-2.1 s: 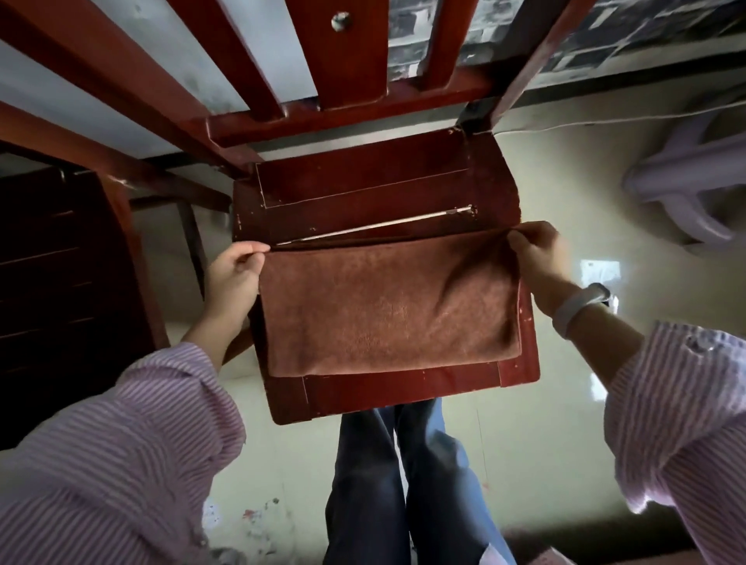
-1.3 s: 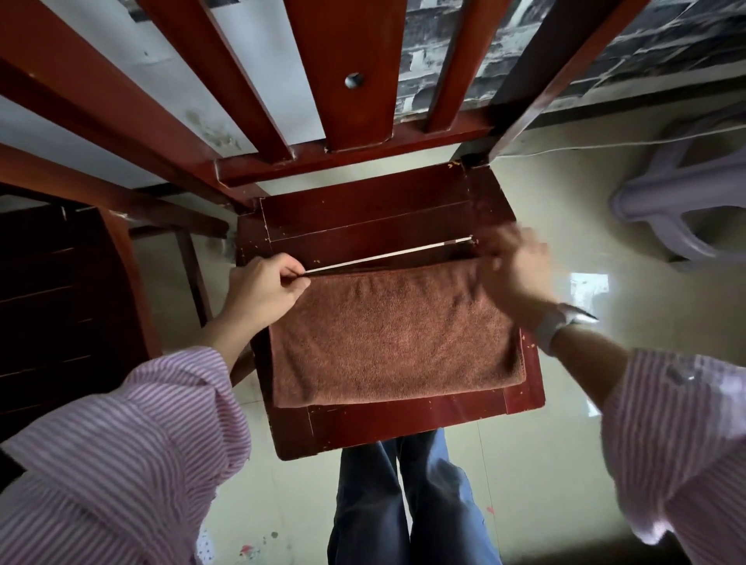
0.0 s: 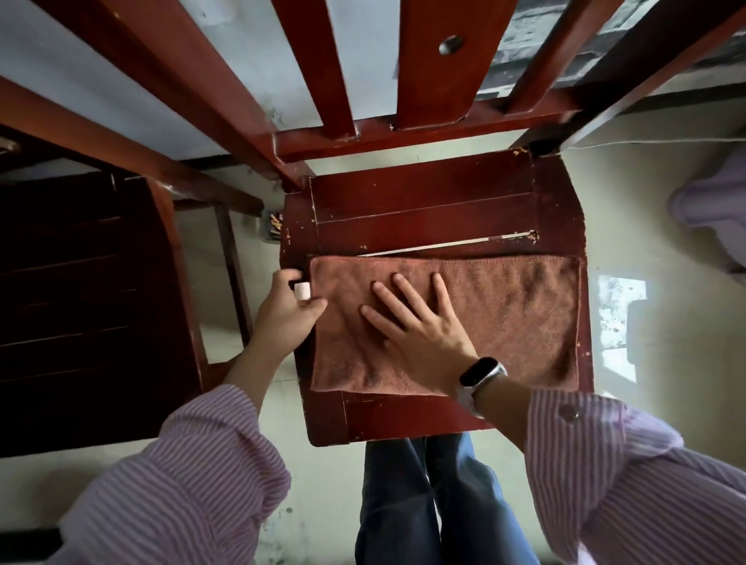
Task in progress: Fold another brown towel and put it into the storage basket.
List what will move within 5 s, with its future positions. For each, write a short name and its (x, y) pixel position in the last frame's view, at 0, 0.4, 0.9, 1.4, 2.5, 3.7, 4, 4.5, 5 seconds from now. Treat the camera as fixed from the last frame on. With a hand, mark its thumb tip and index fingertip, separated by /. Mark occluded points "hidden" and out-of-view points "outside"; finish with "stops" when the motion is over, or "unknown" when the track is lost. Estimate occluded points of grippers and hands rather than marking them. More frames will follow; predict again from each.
left hand: (325, 295)/(302, 272) (328, 352)/(300, 326) (353, 334)/(353, 300) (355, 316)/(333, 272) (425, 343)/(417, 295) (462, 352)/(456, 296) (466, 349)/(463, 296) (466, 350)/(463, 295) (432, 306)/(441, 293)
right hand: (390, 342)/(372, 311) (389, 338)/(371, 303) (403, 331)/(391, 291) (493, 303)/(492, 263) (578, 326)/(580, 305) (550, 318)/(557, 320) (548, 318)/(567, 332) (561, 317)/(562, 307) (546, 310)/(557, 298)

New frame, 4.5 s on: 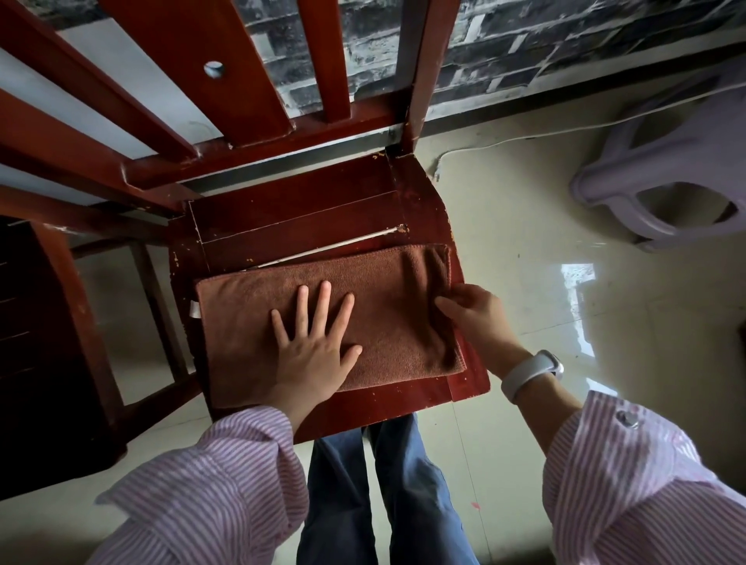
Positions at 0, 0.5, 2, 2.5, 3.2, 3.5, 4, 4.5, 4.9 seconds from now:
brown towel: (331, 325) (308, 329) (265, 338) (269, 335) (275, 320) (292, 293) (304, 295) (299, 295) (297, 295)
left hand: (361, 343)/(347, 292) (308, 305)/(319, 292) (198, 332)/(201, 326) (210, 322)/(195, 309) (223, 317)/(220, 292) (241, 332)/(231, 315) (280, 314)/(268, 264) (284, 293)/(286, 252) (240, 284)/(226, 260)
right hand: (435, 299)/(438, 290) (389, 291)/(394, 279) (284, 344)/(261, 311) (282, 341)/(266, 304) (330, 368)/(310, 358) (363, 311)/(352, 272) (357, 396)/(345, 366) (331, 343)/(326, 301) (350, 341)/(352, 339)

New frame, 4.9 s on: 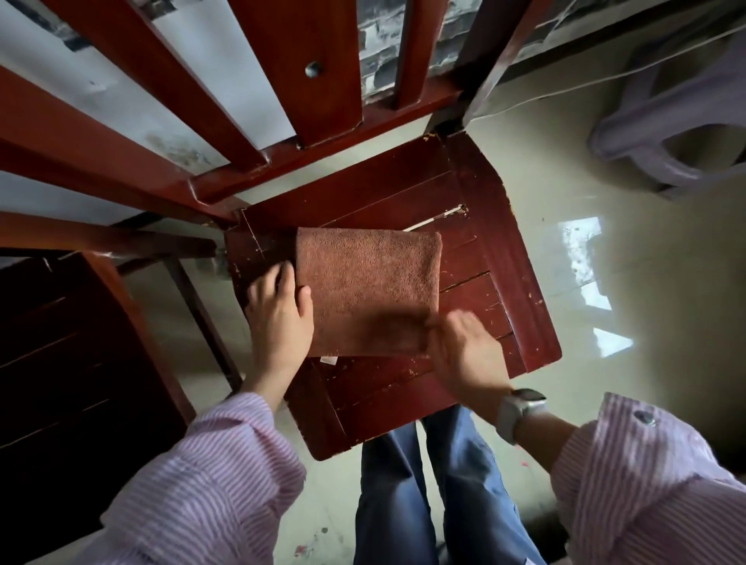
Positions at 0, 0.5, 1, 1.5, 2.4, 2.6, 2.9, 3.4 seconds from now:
brown towel: (367, 291) (369, 294) (523, 313) outside outside outside outside outside
left hand: (306, 288)/(286, 265) (310, 272)/(304, 268) (445, 288)/(414, 270) outside outside outside outside outside
right hand: (432, 329)/(430, 327) (419, 284)/(420, 286) (595, 296)/(591, 287) outside outside outside outside outside

